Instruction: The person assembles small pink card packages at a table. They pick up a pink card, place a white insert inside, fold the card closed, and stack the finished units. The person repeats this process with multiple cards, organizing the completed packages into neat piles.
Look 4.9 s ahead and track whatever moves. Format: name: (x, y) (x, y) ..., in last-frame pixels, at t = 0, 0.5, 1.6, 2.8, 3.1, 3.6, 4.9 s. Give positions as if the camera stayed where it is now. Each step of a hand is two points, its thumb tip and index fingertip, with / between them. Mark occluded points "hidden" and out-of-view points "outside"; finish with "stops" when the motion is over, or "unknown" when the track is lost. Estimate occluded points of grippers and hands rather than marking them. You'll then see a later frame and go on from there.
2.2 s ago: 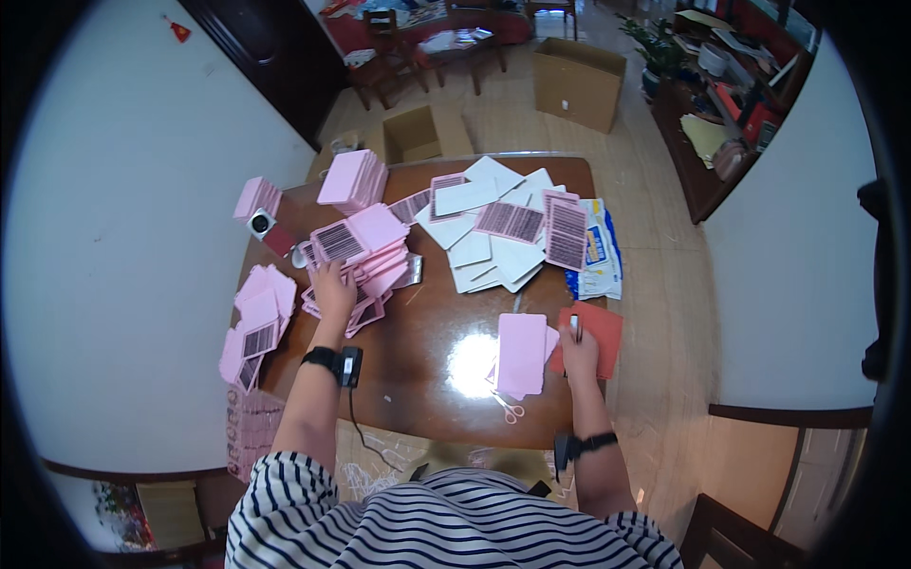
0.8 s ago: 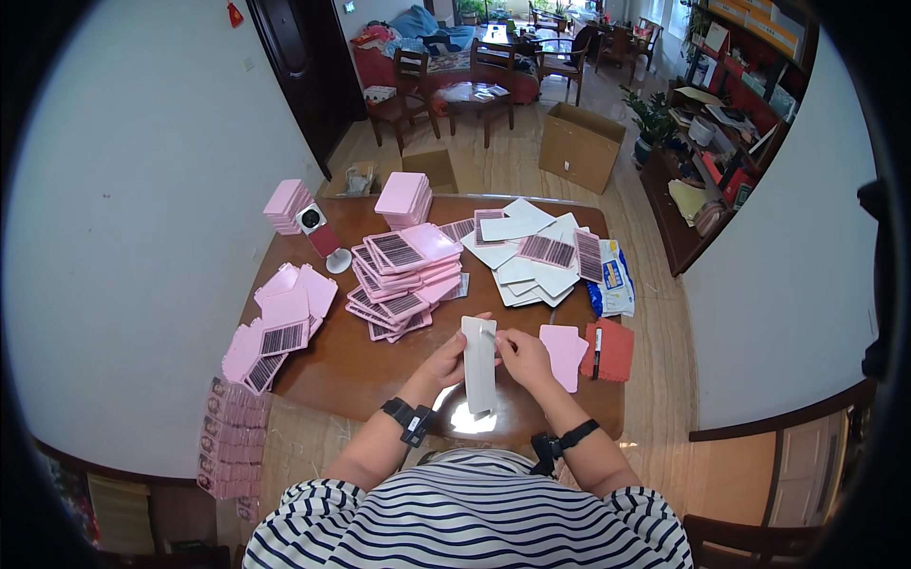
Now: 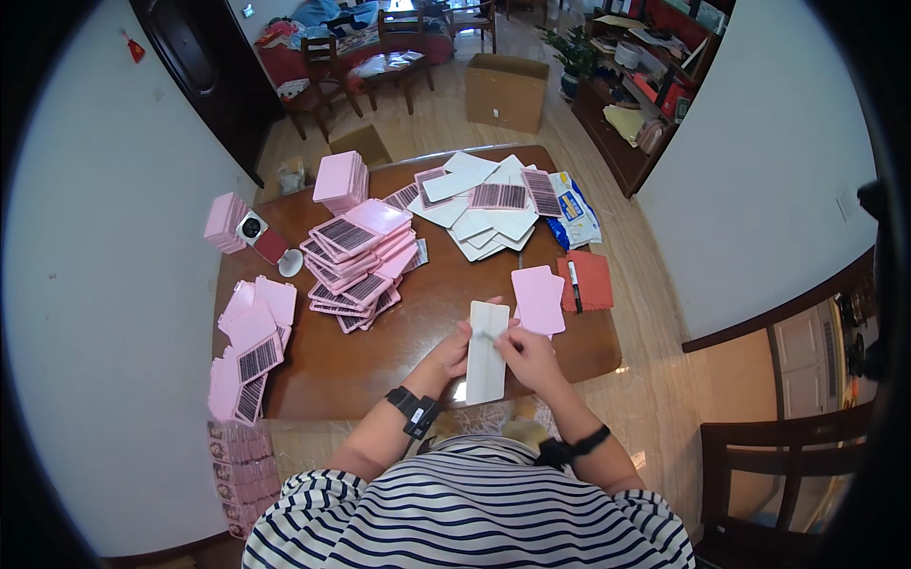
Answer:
pink eyelash card with white back: (487, 353) (481, 347) (471, 328) (503, 346) (529, 289) (452, 328) (441, 327)
pink hinged eyelash case: (360, 228) (360, 228) (360, 228) (374, 230) (391, 260) (450, 355) (454, 355)
metal tweezers: (500, 339) (543, 345) (519, 326) (551, 354) (529, 344) (500, 330) (488, 328)
left hand: (456, 321)/(497, 300) (438, 309)/(492, 289) (484, 361)/(481, 289) (330, 211)/(331, 212) (344, 256)/(344, 261) (410, 376)/(409, 380) (442, 346)/(436, 319)
right hand: (499, 345)/(501, 348) (546, 348)/(548, 345) (511, 335)/(514, 345) (542, 357)/(546, 367) (569, 308)/(566, 310) (491, 328)/(492, 334) (479, 328)/(483, 332)

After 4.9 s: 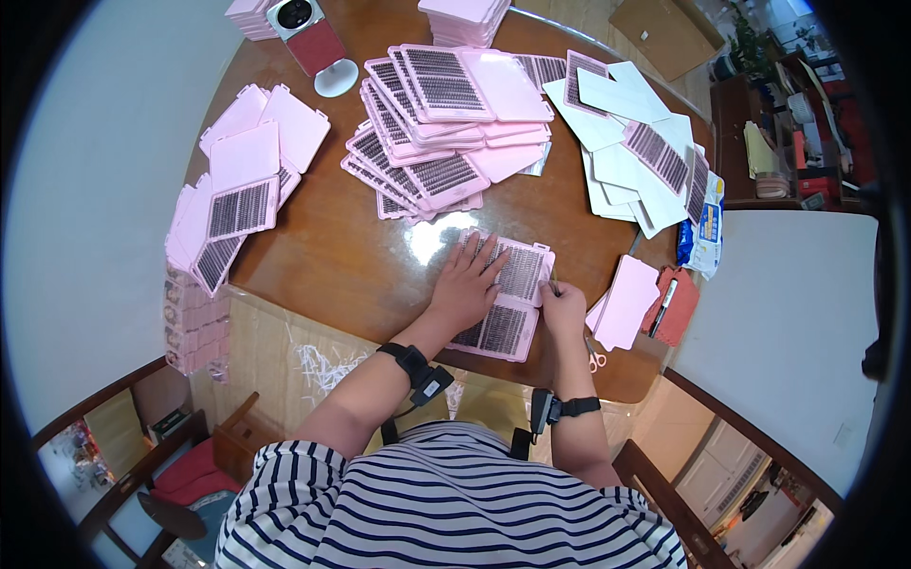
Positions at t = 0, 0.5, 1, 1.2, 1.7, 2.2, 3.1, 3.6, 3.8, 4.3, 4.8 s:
pink hinged eyelash case: (501, 299) (501, 298) (496, 299) (524, 307) (533, 387) (607, 374) (632, 300) (640, 305) stops
metal tweezers: (554, 287) (546, 286) (556, 274) (579, 285) (610, 328) (649, 320) (645, 327) (608, 247) (587, 209) (519, 111) (592, 175)
pink hinged eyelash case: (473, 85) (473, 85) (473, 85) (473, 85) (473, 85) (473, 85) (473, 85) (473, 85) (473, 85) (484, 79) (518, 139)
pink hinged eyelash case: hidden hidden hidden hidden hidden hidden hidden hidden hidden (458, 89) (470, 182)
pink hinged eyelash case: hidden hidden hidden hidden hidden hidden hidden hidden hidden (443, 106) (447, 209)
right hand: (546, 283)/(545, 286) (543, 284)/(544, 276) (550, 283)/(551, 278) (570, 292)/(567, 279) (606, 326)/(601, 307) (631, 320)/(623, 319) (625, 327)/(623, 321) (555, 187)/(548, 205) (501, 126)/(494, 148) (488, 112)/(489, 123) (557, 187)/(558, 191)

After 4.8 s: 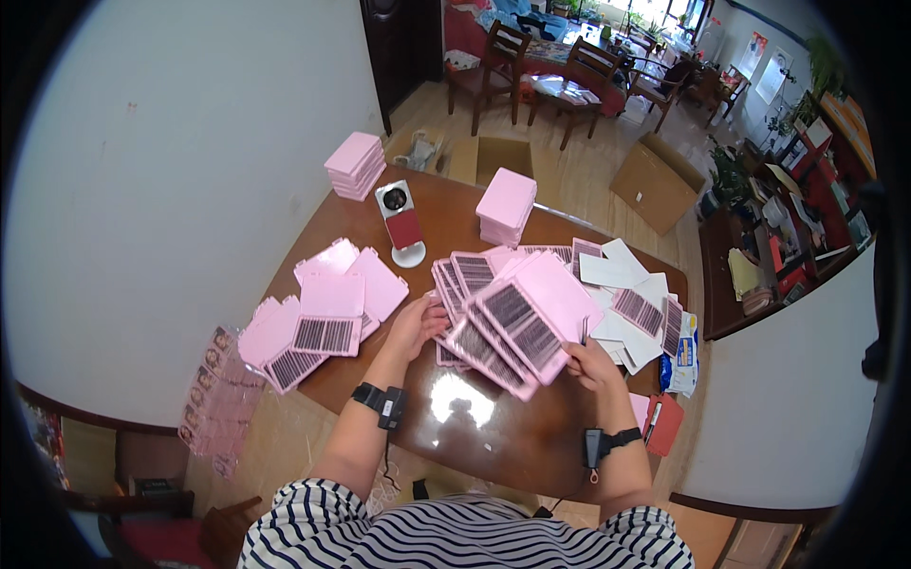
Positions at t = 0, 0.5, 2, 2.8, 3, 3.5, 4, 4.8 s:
metal tweezers: (585, 333) (559, 395) (471, 382) (553, 424) (575, 434) (629, 456) (577, 460) (448, 530)
pink hinged eyelash case: (538, 313) (532, 430) (395, 398) stops
pink hinged eyelash case: (507, 341) (539, 448) (467, 431) stops
pink hinged eyelash case: (491, 358) (554, 466) (550, 443) stops
pink eyelash card with white back: (670, 326) (670, 326) (670, 326) (667, 325) (670, 330) (622, 408) (566, 491) (431, 558)
left hand: (426, 296)/(444, 304) (486, 443)/(509, 450) (405, 428)/(408, 443) (542, 409)/(535, 408) (565, 402)/(554, 394) (606, 384)/(605, 377) (559, 473)/(568, 438) (414, 545)/(432, 501)
right hand: (562, 344)/(563, 346) (561, 417)/(565, 407) (473, 390)/(477, 385) (663, 348)/(662, 355) (666, 349)/(665, 356) (624, 452)/(628, 440) (579, 469)/(577, 467) (453, 536)/(453, 539)

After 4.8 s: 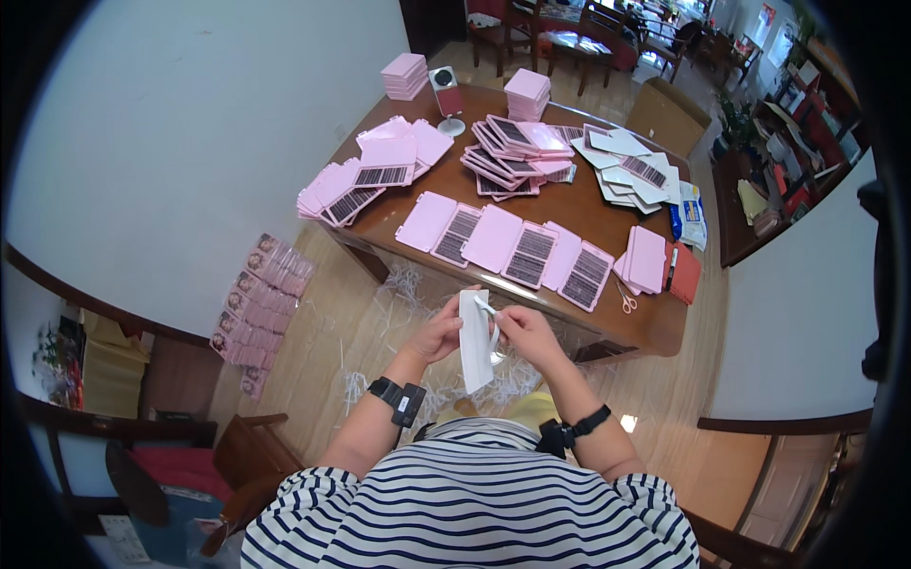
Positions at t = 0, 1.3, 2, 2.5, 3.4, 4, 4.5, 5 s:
metal tweezers: (492, 312) (470, 332) (472, 321) (541, 296) (628, 262) (603, 215) stops
pink hinged eyelash case: (510, 246) (510, 246) (510, 246) (510, 246) (510, 254) (543, 249) (550, 242) (553, 240)
pink eyelash card with white back: (475, 341) (430, 337) (459, 350) (492, 266) (587, 263) (549, 210) stops
left hand: (459, 319)/(476, 288) (398, 308)/(423, 270) (437, 315)/(456, 288) (496, 292)/(463, 248) (477, 266)/(477, 273) (495, 234)/(505, 228) (500, 231)/(512, 224) (507, 229)/(517, 222)
right hand: (498, 314)/(497, 329) (484, 341)/(490, 339) (464, 328)/(469, 334) (584, 370)/(593, 363) (619, 266)/(619, 267) (594, 215)/(592, 214) (585, 217)/(583, 218) (588, 219)/(585, 222)

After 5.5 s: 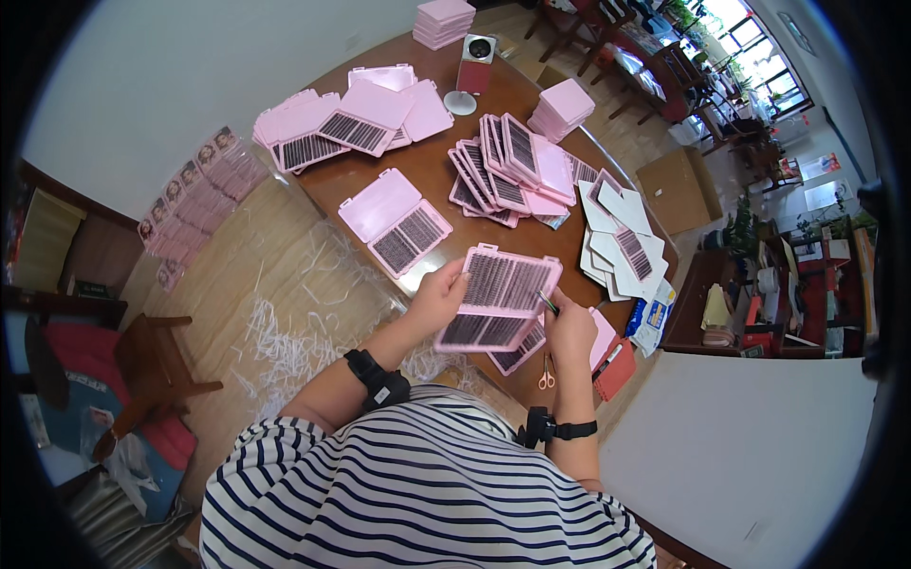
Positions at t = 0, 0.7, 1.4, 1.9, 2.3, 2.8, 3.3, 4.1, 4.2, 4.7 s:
metal tweezers: (548, 303) (555, 318) (554, 322) (593, 355) (591, 382) (591, 381) (633, 294) hidden hidden hidden
pink hinged eyelash case: (497, 300) (486, 275) (528, 311) (568, 338) (578, 351) (586, 347) stops
pink eyelash card with white back: (508, 282) (473, 244) hidden hidden hidden hidden hidden hidden hidden hidden
pink eyelash card with white back: hidden hidden hidden (654, 279) (654, 279) (654, 279) (651, 280) (641, 331) (639, 331) (615, 328)
left hand: (465, 276)/(473, 262) (432, 254)/(443, 245) (516, 292)/(516, 270) (557, 318)/(562, 313) (564, 330)/(563, 325) (564, 333)/(558, 326) (625, 291)/(620, 303) outside outside unknown
right hand: (553, 308)/(561, 293) (557, 305)/(529, 306) (547, 312)/(540, 309) (588, 346)/(574, 338) (572, 382)/(565, 373) (582, 376)/(578, 378) (628, 288)/(620, 297) (651, 354)/(646, 361) (647, 360)/(642, 367) (622, 368)/(616, 373)

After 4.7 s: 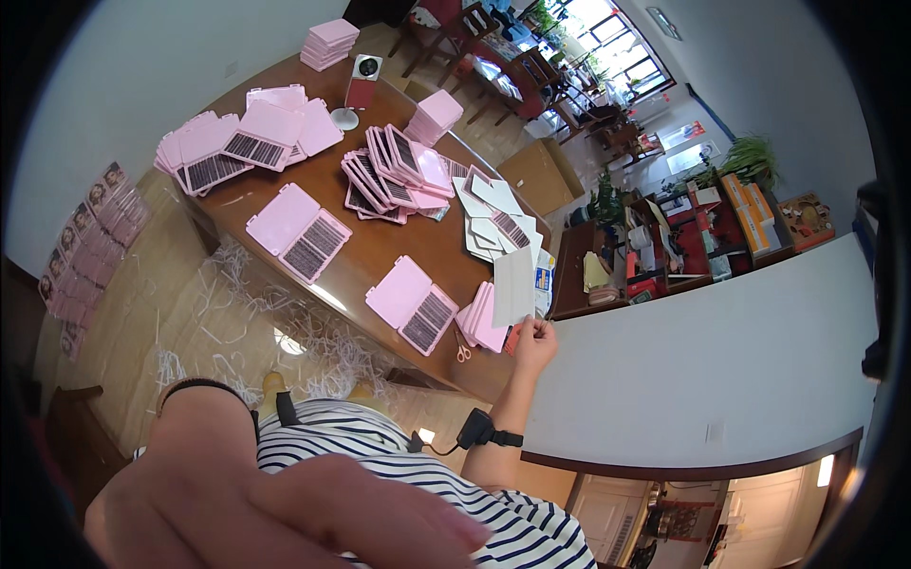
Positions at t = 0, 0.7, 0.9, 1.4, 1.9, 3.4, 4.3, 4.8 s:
metal tweezers: hidden (451, 321) (426, 324) (426, 269) hidden (387, 290) (428, 295) hidden
pink eyelash card with white back: (514, 286) (380, 261) (360, 268) (366, 282) (324, 269) (319, 312) (389, 314) (326, 277)
left hand: outside (335, 213)/(379, 192) (304, 208)/(362, 177) (335, 214)/(386, 208) (287, 211)/(328, 198) (283, 240)/(333, 232) (354, 250)/(395, 252) (321, 241)/(319, 215)
right hand: (530, 315)/(527, 321) (430, 311)/(431, 323) (404, 315)/(406, 328) (431, 275)/(425, 280) (399, 383)/(405, 384) (375, 285)/(379, 285) (423, 290)/(424, 290) (397, 401)/(403, 399)

